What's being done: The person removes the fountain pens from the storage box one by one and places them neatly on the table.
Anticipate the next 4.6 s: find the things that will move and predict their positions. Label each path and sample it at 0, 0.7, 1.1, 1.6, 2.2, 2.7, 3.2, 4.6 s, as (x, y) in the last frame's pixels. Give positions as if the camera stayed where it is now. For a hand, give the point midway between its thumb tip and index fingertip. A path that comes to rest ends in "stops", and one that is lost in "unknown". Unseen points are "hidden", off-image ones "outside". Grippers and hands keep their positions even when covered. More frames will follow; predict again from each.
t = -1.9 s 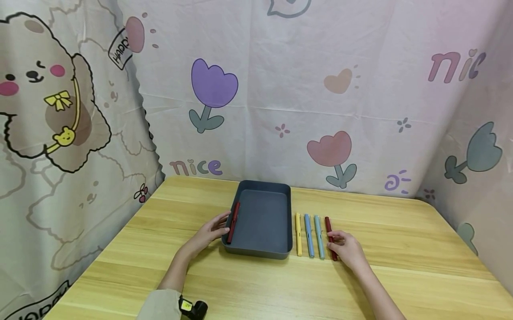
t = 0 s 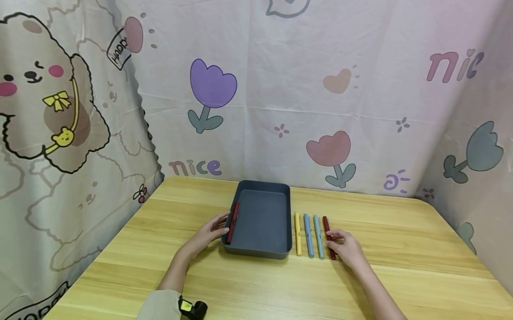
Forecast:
right hand: (324, 241) (321, 234) (307, 234) (281, 229) (249, 226) (227, 227) (224, 229) (229, 232)

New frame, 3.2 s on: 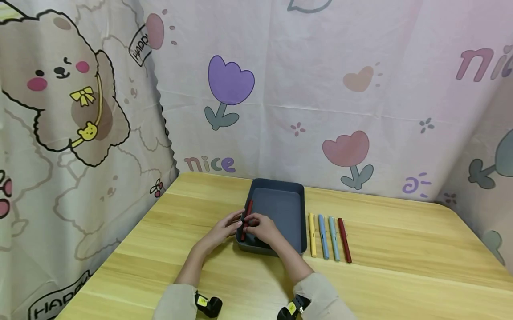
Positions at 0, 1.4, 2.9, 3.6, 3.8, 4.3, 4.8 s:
right hand: (238, 227) (243, 230) (247, 228) (249, 226) (249, 225) (247, 224) (244, 226)

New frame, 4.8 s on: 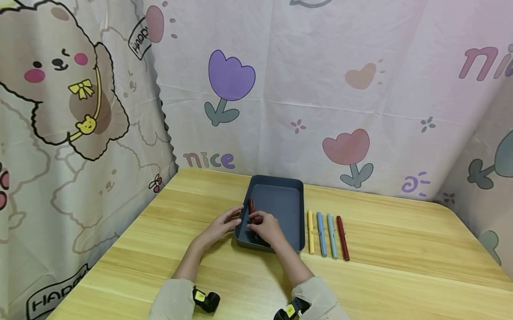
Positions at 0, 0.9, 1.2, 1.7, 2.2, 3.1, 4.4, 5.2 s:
red fountain pen: (253, 220) (258, 218) (261, 216) (273, 213) (288, 214) (326, 218) (357, 228) (358, 236)
right hand: (242, 223) (248, 220) (252, 220) (264, 219) (281, 220) (318, 223) (352, 233) (353, 240)

